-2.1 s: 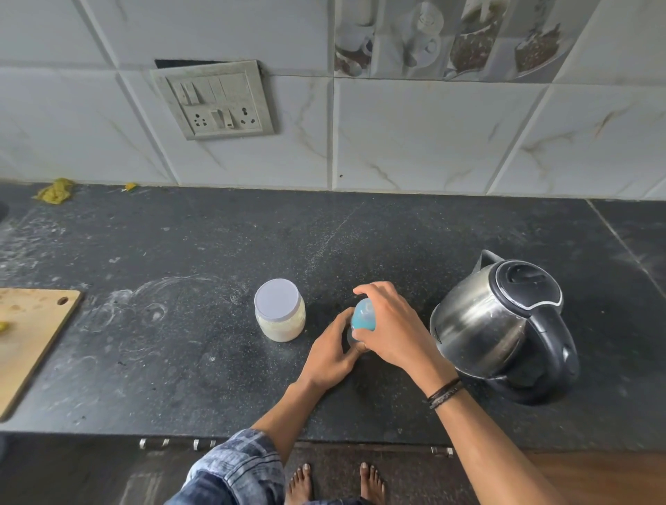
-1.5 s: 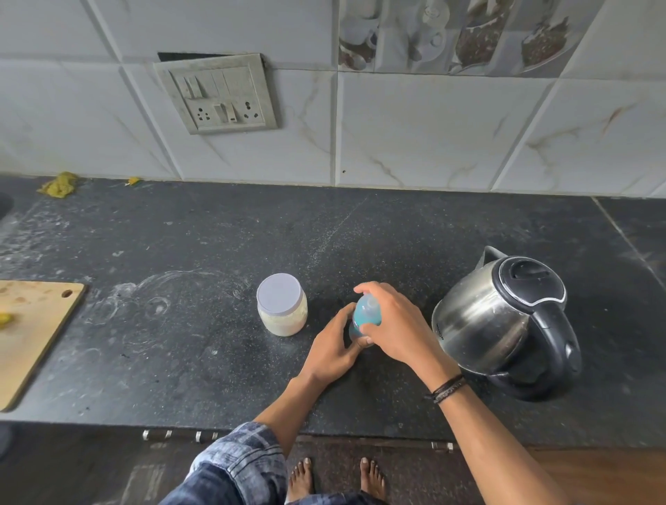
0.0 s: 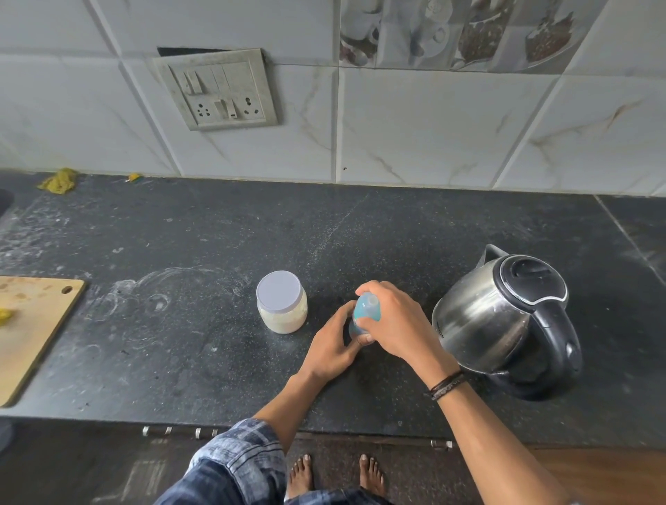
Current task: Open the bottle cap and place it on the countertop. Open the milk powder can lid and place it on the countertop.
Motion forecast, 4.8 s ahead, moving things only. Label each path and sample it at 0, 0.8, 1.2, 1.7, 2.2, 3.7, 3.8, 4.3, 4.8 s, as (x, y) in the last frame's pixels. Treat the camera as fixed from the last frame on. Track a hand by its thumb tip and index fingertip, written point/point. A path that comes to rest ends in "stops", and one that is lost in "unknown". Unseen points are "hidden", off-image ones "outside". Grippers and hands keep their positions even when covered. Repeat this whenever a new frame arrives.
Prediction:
blue and clear bottle cap: (367, 308) (368, 306) (369, 307) (370, 307) (389, 288) stops
left hand: (376, 332)/(361, 303) (376, 331)/(361, 301) (376, 332)/(362, 301) (375, 331)/(363, 301) (374, 331)/(363, 300) (355, 333)/(337, 308) (342, 342)/(325, 318) (291, 327)/(242, 298) (302, 324)/(267, 282)
right hand: (362, 316)/(358, 289) (357, 316)/(356, 280) (362, 318)/(357, 286) (356, 322)/(357, 284) (380, 300)/(378, 274) (379, 274)/(375, 255) (367, 274)/(364, 256) (264, 310)/(283, 268) (256, 306)/(284, 266)

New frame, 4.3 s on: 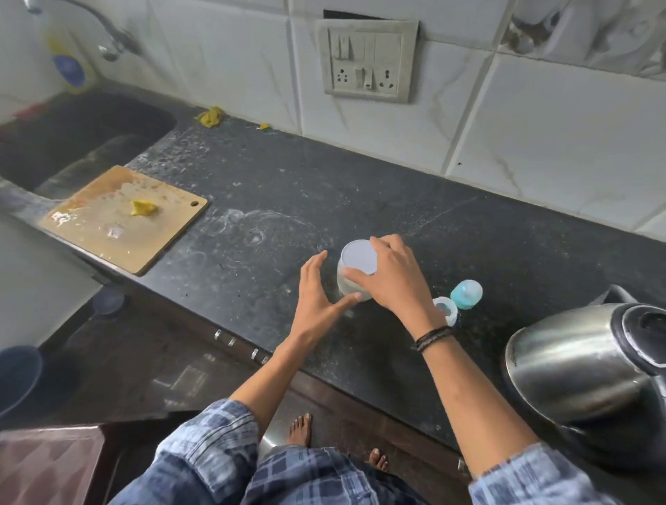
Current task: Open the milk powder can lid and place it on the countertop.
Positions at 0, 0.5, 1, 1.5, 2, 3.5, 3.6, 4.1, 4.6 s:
left hand: (362, 295)/(326, 254) (374, 296)/(352, 248) stops
right hand: (345, 269)/(372, 239) (337, 265)/(373, 237) (341, 266)/(370, 239) (342, 266)/(369, 241) (344, 268)/(369, 242) (344, 266)/(370, 248) (345, 267)/(369, 250) (348, 285)/(357, 238) (353, 281)/(352, 237)

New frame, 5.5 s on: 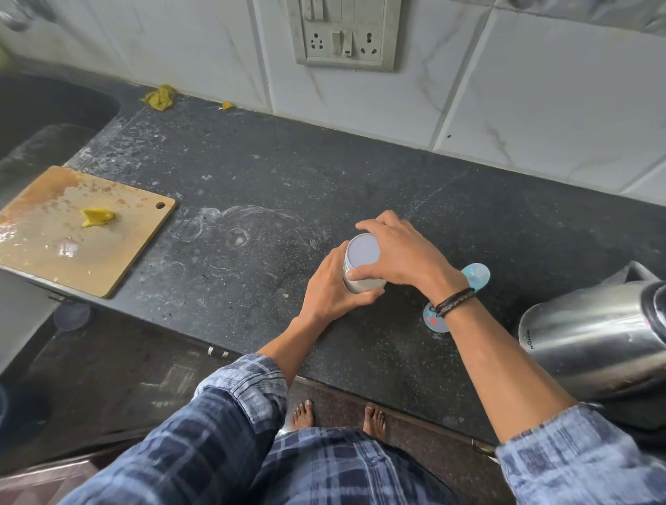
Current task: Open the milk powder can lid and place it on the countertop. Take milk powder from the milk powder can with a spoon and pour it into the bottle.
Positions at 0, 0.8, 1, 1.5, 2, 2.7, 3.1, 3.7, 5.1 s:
lavender jar lid: (365, 251) (366, 254) (366, 250) (364, 253) (366, 252) (365, 246) (397, 253) (380, 342) (381, 336)
right hand: (350, 276)/(358, 224) (363, 276)/(351, 229) (355, 274)/(353, 215) (355, 276)/(358, 226) (360, 284)/(355, 220) (358, 264)/(356, 222) (376, 274)/(391, 226) (365, 365)/(387, 339) (388, 258)/(380, 246)

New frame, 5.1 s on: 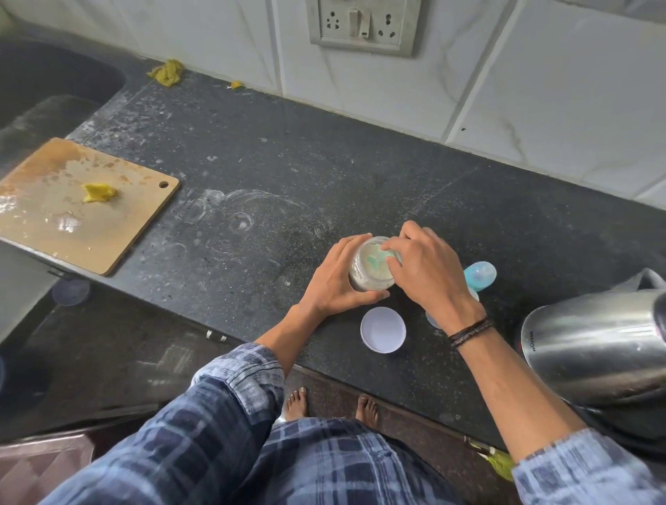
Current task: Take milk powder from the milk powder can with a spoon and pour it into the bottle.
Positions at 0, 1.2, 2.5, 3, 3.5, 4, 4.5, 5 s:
small mint green spoon: (381, 256) (392, 259) (380, 274) (379, 274) (383, 266) (381, 274) (383, 267) (401, 257)
right hand: (394, 252)/(387, 239) (406, 258)/(402, 256) (386, 273)/(386, 269) (384, 272)/(385, 269) (399, 262)/(399, 259) (398, 274)/(399, 271) (402, 267)/(403, 264) (425, 265)/(428, 259)

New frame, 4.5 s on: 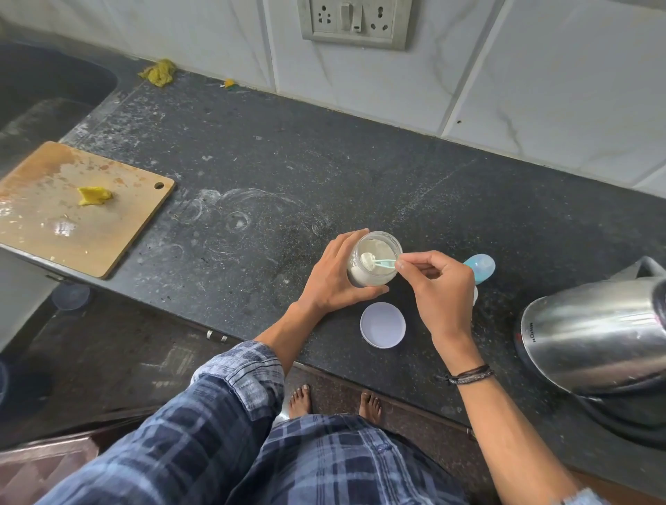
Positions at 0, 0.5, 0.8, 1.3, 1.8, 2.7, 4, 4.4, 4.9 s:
clear baby bottle: (472, 296) (472, 296) (472, 296) (472, 296) (472, 296) (453, 296) stops
small mint green spoon: (381, 262) (399, 252) (409, 243) (436, 242) (496, 270) (498, 290) (478, 285) stops
left hand: (386, 288)/(367, 232) (384, 283)/(363, 229) (386, 282)/(359, 223) (378, 268)/(347, 230) (452, 315)/(442, 270) (461, 313)/(452, 275) (464, 307)/(446, 272) stops
right hand: (400, 262)/(400, 259) (422, 259)/(426, 253) (434, 254)/(436, 248) (460, 256)/(464, 252) (524, 289)/(529, 285) (522, 304)/(531, 296) (495, 304)/(496, 298) stops

